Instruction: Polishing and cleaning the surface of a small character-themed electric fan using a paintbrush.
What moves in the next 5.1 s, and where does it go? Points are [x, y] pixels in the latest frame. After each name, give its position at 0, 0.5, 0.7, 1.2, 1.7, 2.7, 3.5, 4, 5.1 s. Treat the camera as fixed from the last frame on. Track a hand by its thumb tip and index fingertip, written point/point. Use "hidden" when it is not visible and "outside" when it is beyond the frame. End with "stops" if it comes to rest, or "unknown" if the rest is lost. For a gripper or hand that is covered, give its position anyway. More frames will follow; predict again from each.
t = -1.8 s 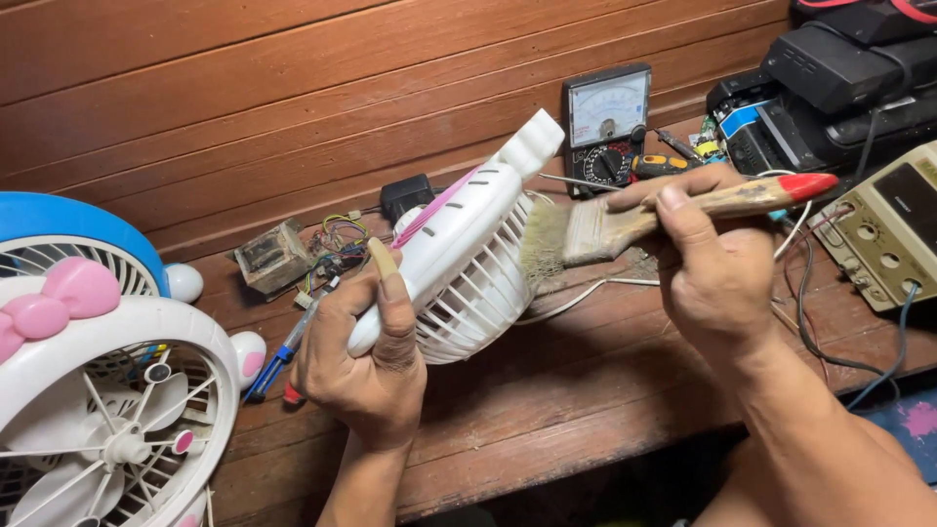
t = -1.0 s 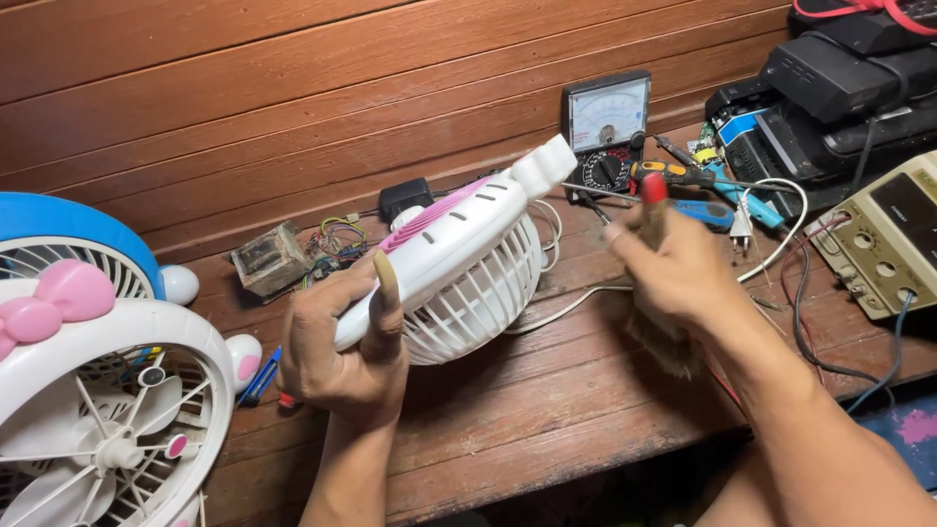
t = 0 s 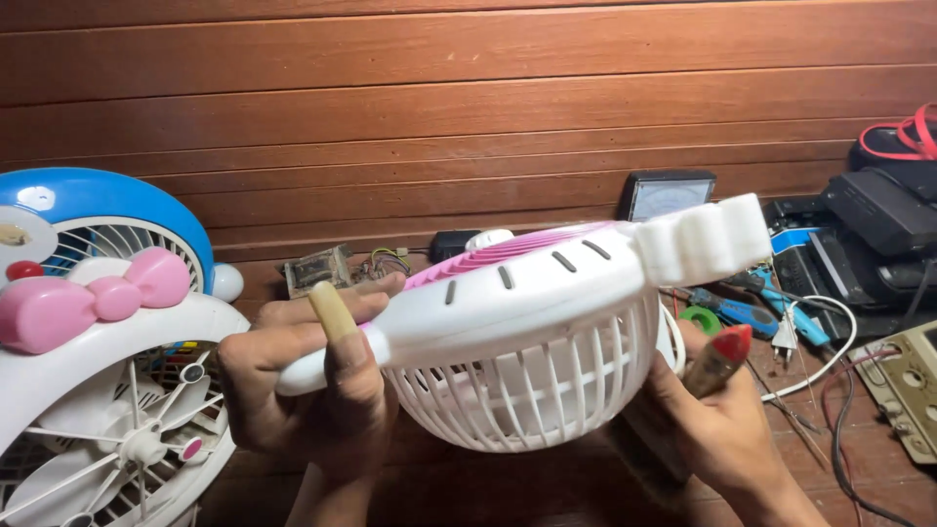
white and pink cat fan with pink grille: [512, 322] [564, 308] [561, 303] [538, 320] [541, 323] [561, 328] [541, 358] [520, 358] [534, 299]
wooden paintbrush with red tip: [681, 410] hidden hidden hidden hidden [809, 381] [795, 376] [791, 448] [677, 437]
left hand: [349, 320]/[321, 335] [325, 385]/[380, 333] [333, 376]/[388, 332] [338, 279]/[343, 300] [345, 256]/[364, 281] [408, 244]/[444, 226] [388, 271]/[407, 259] [357, 261]/[396, 253] [363, 254]/[353, 227]

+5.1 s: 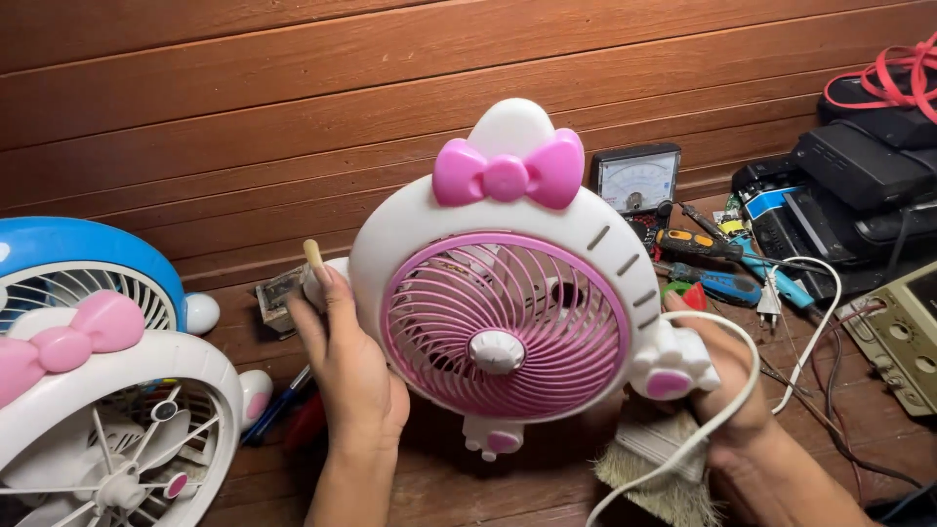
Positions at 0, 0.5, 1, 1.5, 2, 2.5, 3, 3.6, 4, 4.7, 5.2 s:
white and pink cat fan with pink grille: [505, 300] [517, 303] [508, 314] [488, 300] [449, 275] [428, 264] [428, 259] [415, 245] [418, 242] [423, 251] [421, 256]
wooden paintbrush with red tip: [666, 425] [661, 409] [663, 396] [739, 315] [782, 279] [704, 316] [658, 352] [632, 411] [638, 381] [593, 401] [593, 393]
left hand: [320, 276]/[312, 248] [340, 268]/[338, 230] [342, 267]/[389, 243] [313, 267]/[324, 232] [281, 271]/[286, 240] [259, 270]/[297, 236] [253, 273]/[278, 238] [254, 302]/[254, 268] [266, 302]/[272, 274] [305, 299]/[298, 270] [305, 300]/[299, 272]
right hand: [673, 334]/[653, 295] [666, 301]/[635, 298] [658, 294]/[632, 283] [766, 235]/[712, 268] [828, 340]/[807, 262] [685, 357]/[686, 319] [645, 398]/[648, 368] [627, 391]/[630, 383] [633, 366]/[633, 357] [590, 430]/[576, 401] [579, 414]/[578, 391]

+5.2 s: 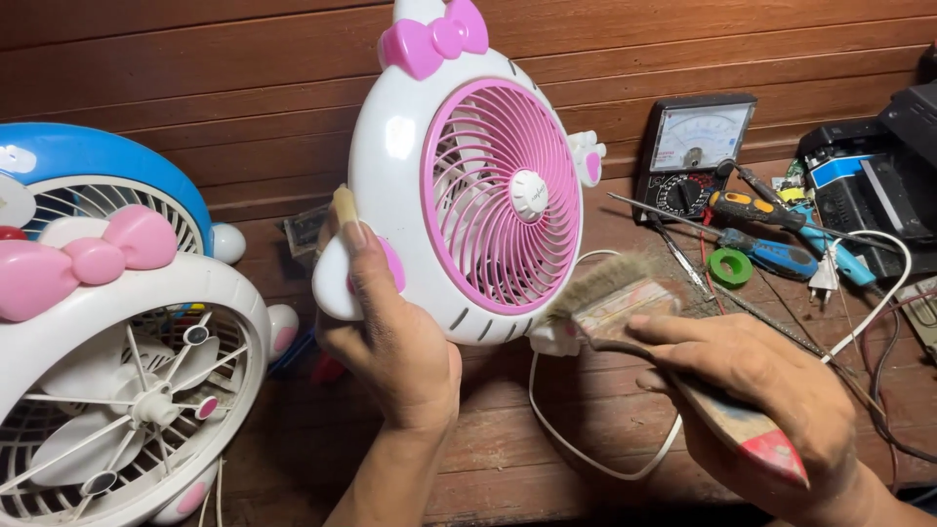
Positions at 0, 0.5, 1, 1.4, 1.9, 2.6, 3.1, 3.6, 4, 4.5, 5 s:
white and pink cat fan with pink grille: [479, 193] [474, 190] [476, 192] [479, 196] [491, 201] [507, 199] [517, 204] [510, 193] [510, 209] [522, 258] [542, 284]
wooden paintbrush with red tip: [666, 356] [677, 363] [620, 399] [642, 374] [608, 403] [722, 312] [728, 319] [764, 297] [790, 327] [838, 249] [829, 277]
left hand: [353, 232]/[342, 203] [348, 231]/[341, 203] [341, 231]/[336, 204] [333, 227]/[333, 205] [342, 225]/[338, 203] [359, 225]/[347, 200] [370, 220]/[357, 192] [345, 208]/[337, 172] [338, 199]/[337, 161] [395, 212]/[399, 181] [441, 224]/[474, 189]
right hand: [646, 377]/[650, 352] [656, 394]/[661, 376] [622, 440]/[643, 412] [644, 417]/[668, 391] [628, 448]/[643, 421] [695, 337]/[725, 322] [711, 331]/[732, 320] [750, 317]/[770, 301] [826, 335]/[808, 316] [841, 244]/[881, 237] [798, 302]/[814, 285]

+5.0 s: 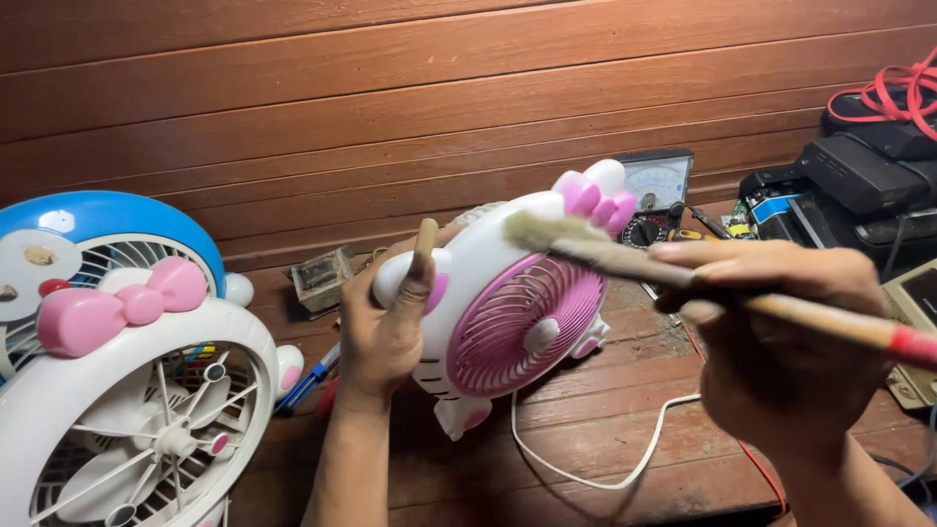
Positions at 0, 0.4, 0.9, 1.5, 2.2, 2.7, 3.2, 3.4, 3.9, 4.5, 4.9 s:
white and pink cat fan with pink grille: [509, 305] [496, 307] [510, 294] [510, 310] [497, 290] [486, 285] [486, 285] [488, 283] [499, 294] [491, 283] [500, 287]
wooden paintbrush with red tip: [703, 283] [630, 302] [508, 408] [668, 296] [683, 244] [670, 287] [678, 294] [748, 260] [680, 253] [689, 258] [633, 292]
left hand: [428, 258]/[454, 233] [404, 271]/[451, 245] [405, 280]/[461, 240] [427, 272]/[460, 240] [387, 239]/[412, 219] [358, 235]/[397, 224] [350, 235]/[386, 223] [350, 236]/[387, 230] [370, 242]/[406, 238] [355, 237]/[384, 227] [364, 236]/[401, 232]
right hand: [684, 302]/[695, 290] [630, 331]/[607, 318] [550, 447]/[521, 417] [665, 299]/[679, 289] [683, 254]/[705, 241] [665, 277]/[675, 282] [683, 264]/[689, 284] [753, 228]/[760, 255] [674, 233]/[692, 247] [670, 245]/[693, 255] [619, 276]/[644, 280]

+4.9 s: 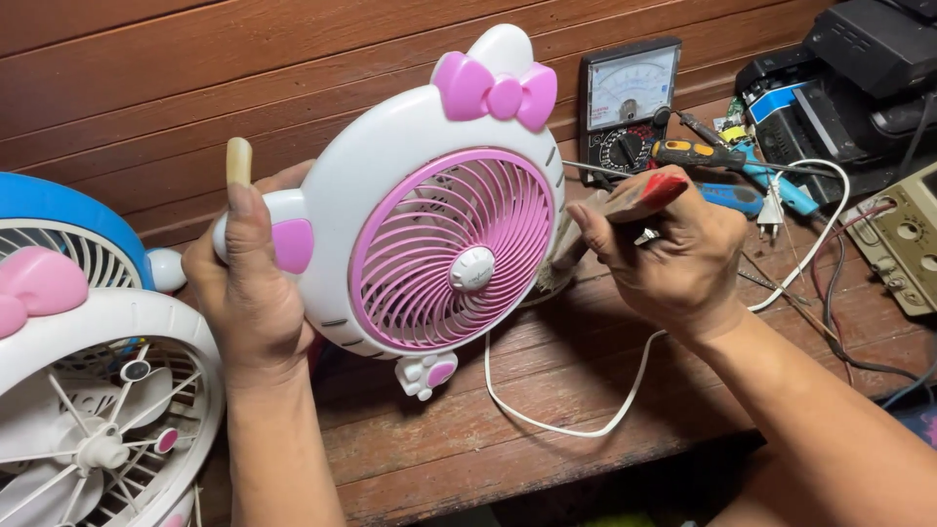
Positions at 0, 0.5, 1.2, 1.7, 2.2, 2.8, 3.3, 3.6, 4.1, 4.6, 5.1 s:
white and pink cat fan with pink grille: [439, 234] [421, 226] [410, 228] [416, 233] [421, 230] [418, 233] [420, 231] [419, 228] [417, 238] stops
wooden paintbrush with red tip: [603, 222] [651, 225] [712, 158] [637, 187] [602, 259] [615, 236] [635, 201] [644, 198] [631, 258] [677, 169] [719, 184]
left hand: [234, 191]/[306, 178] [205, 192]/[283, 178] [189, 196]/[209, 155] [205, 197]/[284, 189] [212, 189]/[285, 185] [205, 190]/[283, 188] [210, 192]/[283, 189] [211, 193]/[264, 181] [212, 194]/[261, 177] [209, 194]/[267, 187] [205, 193]/[228, 157]
right hand: [585, 205]/[616, 206] [626, 210]/[644, 215] [660, 157]/[654, 151] [583, 207]/[586, 202] [543, 284]/[557, 269] [563, 244]/[573, 224] [571, 226]/[589, 222] [575, 222]/[588, 215] [569, 266]/[576, 249] [621, 164]/[643, 153] [653, 182]/[652, 170]

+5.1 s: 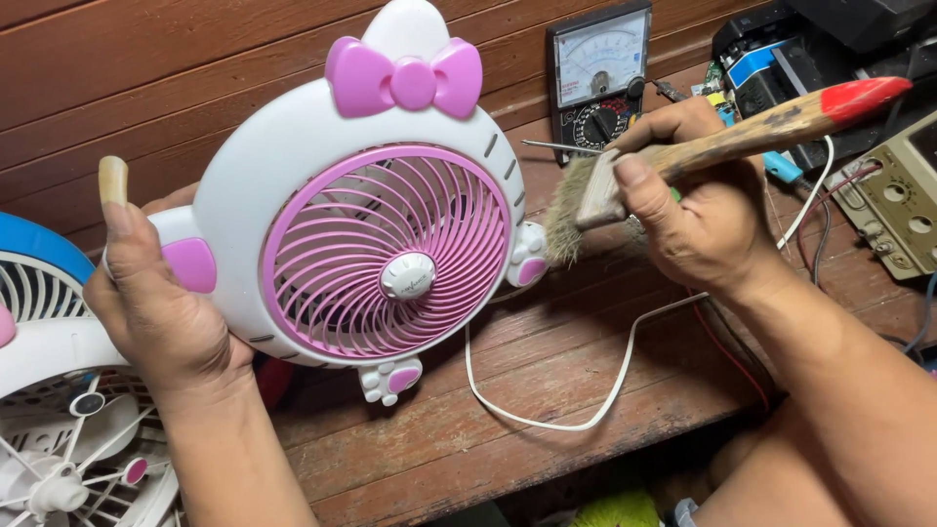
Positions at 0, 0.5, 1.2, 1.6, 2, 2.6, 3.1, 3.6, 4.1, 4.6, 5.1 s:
white and pink cat fan with pink grille: [370, 234] [361, 239] [329, 221] [346, 248] [355, 244] [378, 243] [383, 240] [390, 245] [381, 242] [380, 243] [369, 238]
wooden paintbrush with red tip: [695, 157] [719, 137] [614, 215] [585, 248] [579, 258] [664, 177] [644, 170] [624, 199] [673, 192] [676, 201] [685, 198]
left hand: [113, 211]/[152, 164] [99, 225]/[103, 173] [75, 212]/[107, 269] [92, 232]/[125, 273] [318, 134]/[238, 128] [390, 73]/[312, 123] [410, 72]/[320, 116] [450, 91]/[354, 121] [426, 78]/[341, 117] [427, 81]/[343, 117] [401, 63]/[323, 112]
right hand: [624, 159]/[624, 146] [665, 143]/[643, 134] [584, 226]/[552, 191] [550, 259]/[526, 233] [540, 278]/[528, 245] [619, 194]/[609, 186] [601, 162]/[584, 162] [586, 198]/[578, 198] [623, 185]/[611, 185] [624, 183]/[622, 181] [640, 183]/[636, 181]

